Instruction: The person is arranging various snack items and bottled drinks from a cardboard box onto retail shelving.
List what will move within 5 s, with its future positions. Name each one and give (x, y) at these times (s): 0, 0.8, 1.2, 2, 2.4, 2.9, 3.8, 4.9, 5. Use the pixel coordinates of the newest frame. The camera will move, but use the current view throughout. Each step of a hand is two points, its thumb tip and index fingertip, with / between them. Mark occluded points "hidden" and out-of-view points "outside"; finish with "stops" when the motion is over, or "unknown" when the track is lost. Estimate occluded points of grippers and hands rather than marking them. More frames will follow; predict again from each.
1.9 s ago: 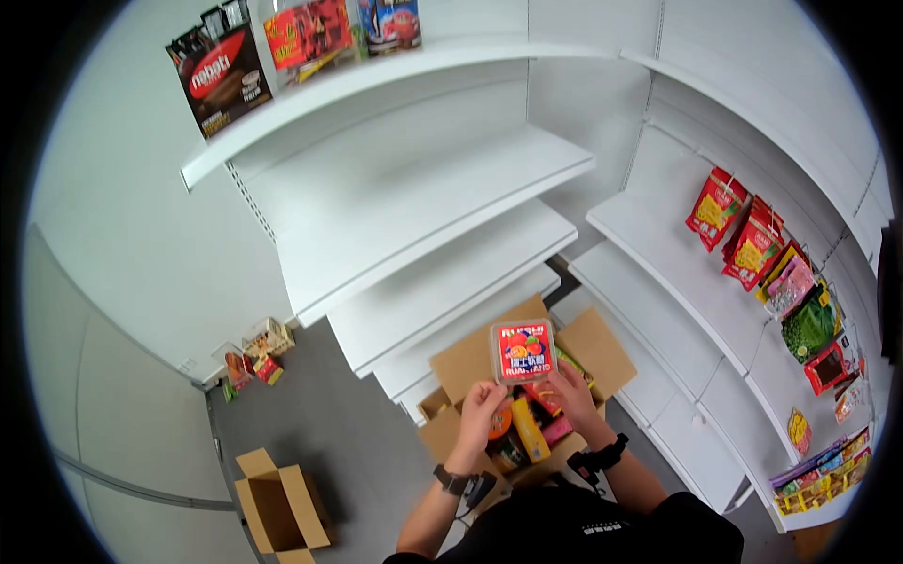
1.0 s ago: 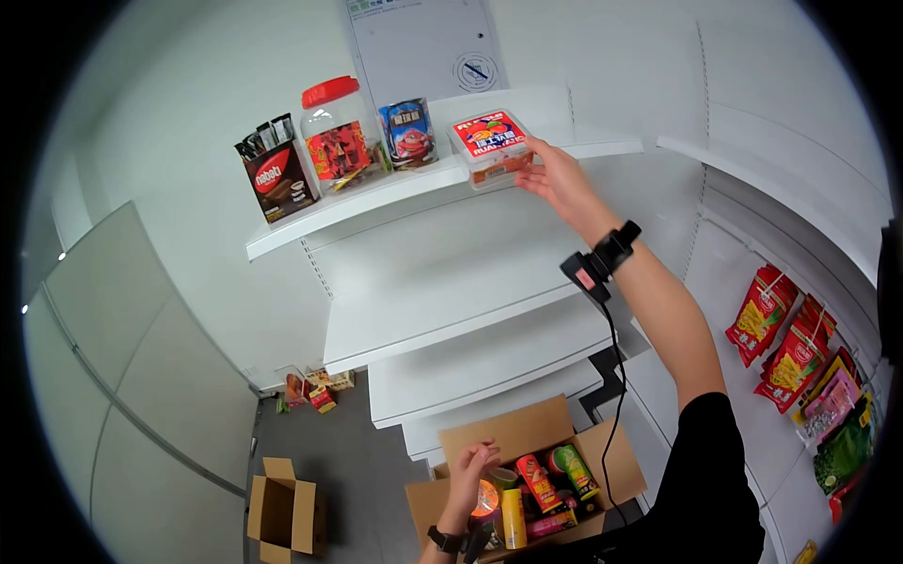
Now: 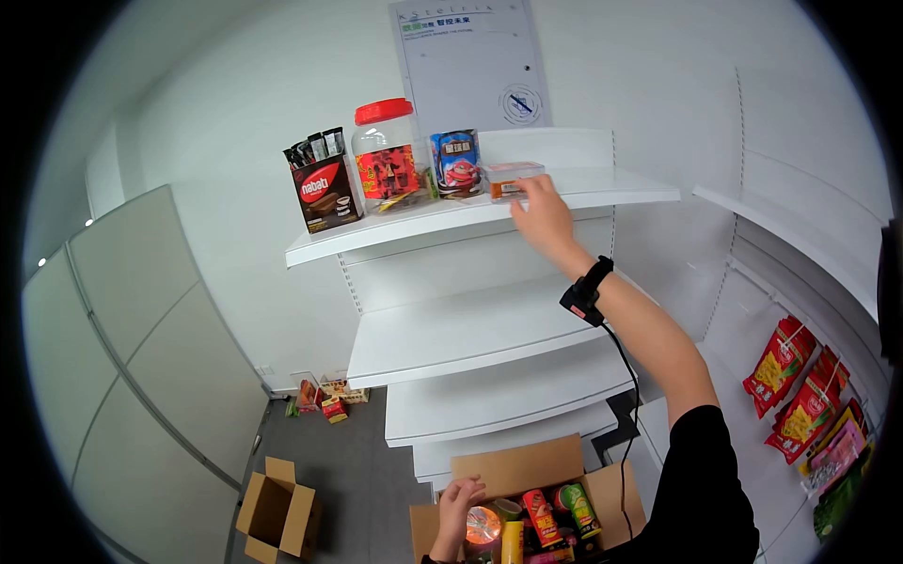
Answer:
yellow Lay's chip can: (512, 543) (512, 543) (512, 543) (512, 543) (512, 543) (512, 543) (512, 543) (523, 534) (525, 528)
left hand: (469, 483)/(473, 485) (458, 473)/(462, 473) (456, 475)/(460, 475) (454, 487)/(459, 488) (454, 491)/(460, 492) (462, 500)/(467, 501) (487, 544)/(484, 548) (530, 532)/(525, 522) (531, 528)/(529, 516)
right hand: (514, 206)/(517, 184) (489, 201)/(501, 187) (484, 192)/(496, 189) (505, 191)/(511, 193) (567, 279)/(562, 275) (604, 399)/(593, 400) (603, 521)/(590, 528) (595, 547)/(584, 549) (582, 543)/(573, 544)

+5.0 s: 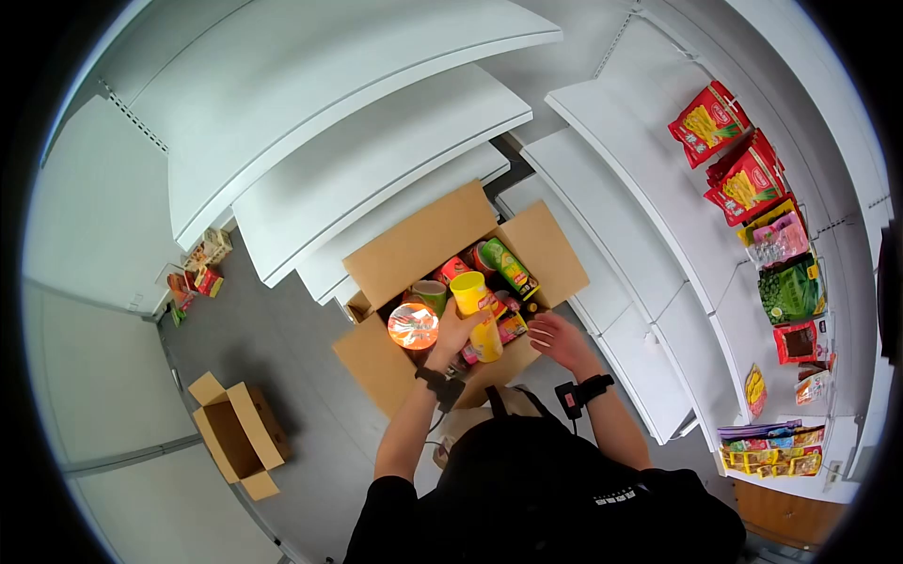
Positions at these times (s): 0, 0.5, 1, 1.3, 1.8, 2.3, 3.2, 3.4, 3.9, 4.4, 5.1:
yellow Lay's chip can: (477, 316) (500, 325) (542, 260) (572, 218) (555, 186) outside hidden hidden hidden hidden hidden
left hand: (483, 314)/(472, 298) (505, 326)/(497, 295) (538, 264)/(521, 239) (569, 224)/(547, 202) (549, 191)/(520, 172) (497, 197)/(473, 181) (446, 258)/(417, 246) (446, 259)/(418, 247) (443, 273)/(417, 262) (456, 274)/(438, 268) (483, 304)/(478, 311)
right hand: (551, 315)/(538, 318) (508, 341)/(505, 314) (536, 289)/(525, 258) (564, 251)/(548, 221) (554, 216)/(529, 185) outside unknown

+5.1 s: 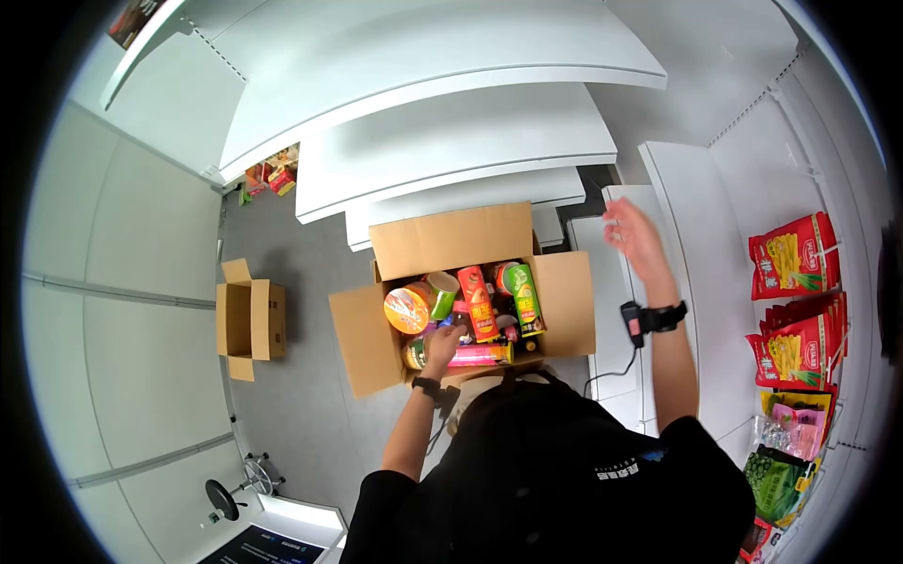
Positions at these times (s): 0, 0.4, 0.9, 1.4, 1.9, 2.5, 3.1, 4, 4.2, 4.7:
red Lay's chip can: (477, 303) (477, 303) (478, 302) (482, 305) (481, 306) (469, 316) (519, 318) (650, 90) outside hidden
left hand: (465, 325)/(462, 328) (484, 334)/(468, 332) (497, 329)/(479, 330) (483, 333)/(464, 330) (510, 331)/(486, 333) (455, 323)/(431, 314) (512, 309)/(506, 270) (465, 282)/(464, 263) (453, 287)/(450, 270) (424, 294)/(419, 279)
right hand: (626, 200)/(609, 206) (599, 290)/(584, 296) (593, 308)/(582, 315) (590, 303)/(580, 310) (600, 313)/(590, 320) (556, 320)/(550, 324) (520, 337)/(520, 296) (659, 123)/(653, 64) unknown

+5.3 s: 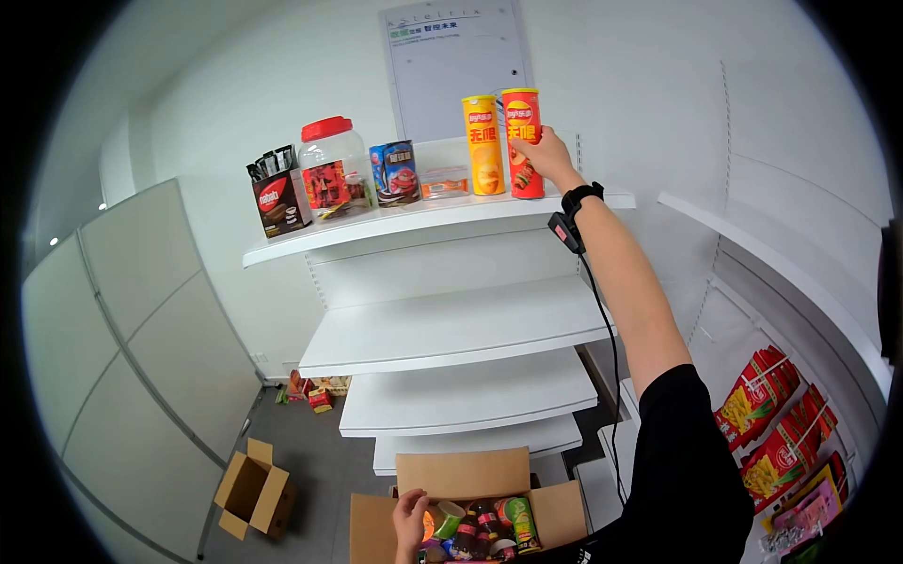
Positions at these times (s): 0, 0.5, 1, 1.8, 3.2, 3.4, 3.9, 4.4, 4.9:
green Lay's chip can: (522, 525) (522, 525) (522, 525) (522, 525) (522, 520) (523, 519) (523, 516) (524, 500) (513, 476)
left hand: (424, 499)/(421, 492) (436, 498)/(433, 491) (434, 500)/(430, 494) (449, 507)/(446, 500) (433, 512)/(433, 509) (421, 513)/(423, 510) (421, 512)/(424, 510) (437, 508)/(439, 506) (460, 488)/(457, 477)
right hand: (512, 142)/(534, 135) (517, 154)/(535, 158) (523, 158)/(528, 164) (566, 217)/(563, 215) (537, 537)/(530, 543) (541, 531)/(526, 533) (544, 532)/(529, 539) (555, 504)/(554, 504) (549, 449)/(546, 437)

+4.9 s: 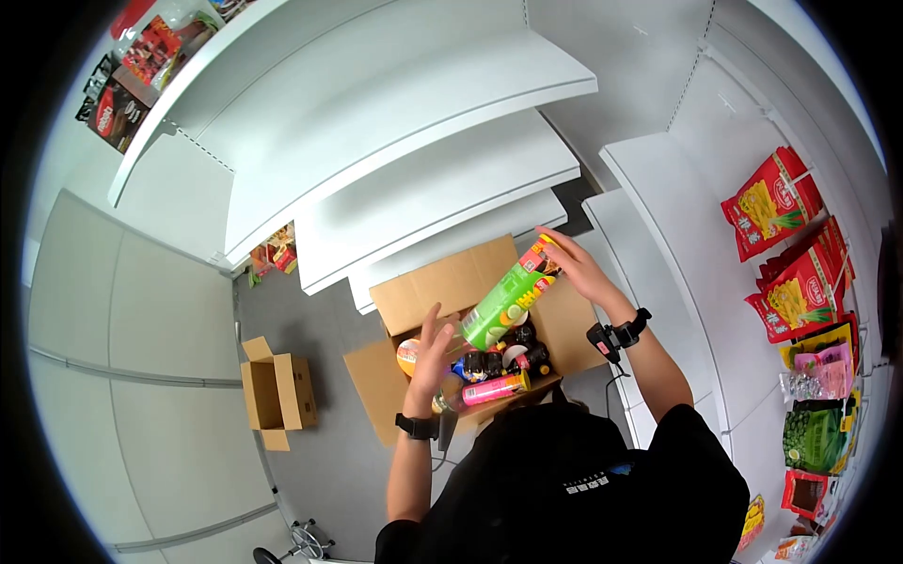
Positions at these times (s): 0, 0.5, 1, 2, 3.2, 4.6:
green Lay's chip can: (511, 293) (476, 237) (488, 160) hidden outside hidden
left hand: (448, 327)/(441, 307) (447, 298)/(471, 283) (459, 241)/(486, 218) (405, 238)/(406, 210) (386, 286)/(383, 264) (418, 306)/(423, 294)
right hand: (548, 248)/(538, 229) (503, 201)/(500, 168) (484, 209)/(489, 166) unknown

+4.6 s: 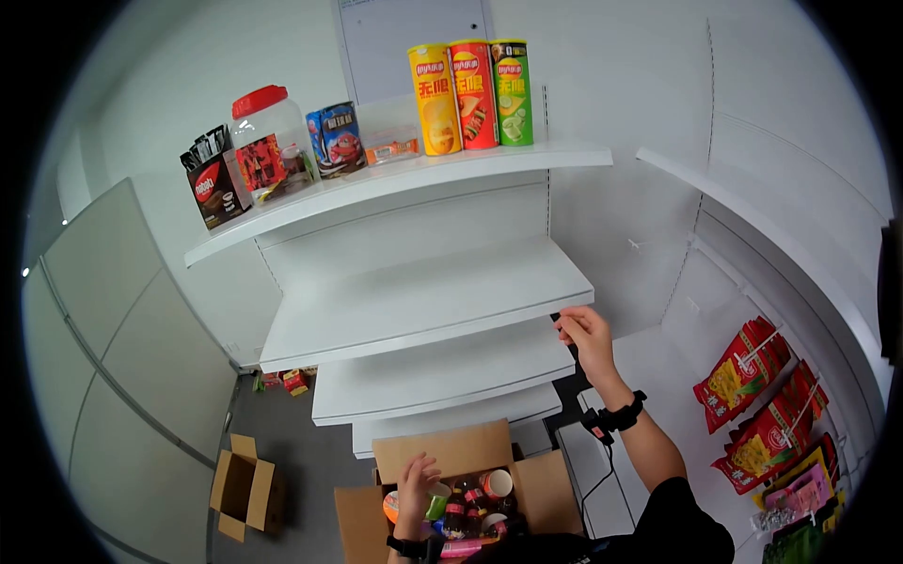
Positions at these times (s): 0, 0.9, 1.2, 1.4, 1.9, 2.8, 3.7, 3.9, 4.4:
pink Lay's chip can: (466, 547) (466, 547) (466, 547) (466, 547) (467, 544) (485, 543) (508, 476) (518, 452) (539, 429)
left hand: (417, 462)/(423, 454) (412, 498)/(418, 496) (420, 514)/(426, 516) (428, 528)/(433, 532) (447, 545)/(439, 547) (456, 543)/(458, 550) (463, 490)/(478, 489) (475, 475)/(494, 477) (493, 458)/(513, 458)
right hand: (565, 319)/(561, 315) (552, 442)/(549, 443) (539, 470)/(535, 474) (536, 487)/(531, 492) (540, 513)/(536, 518) (554, 507)/(550, 513) (541, 480)/(536, 474) (534, 472)/(530, 456) (542, 446)/(538, 431)

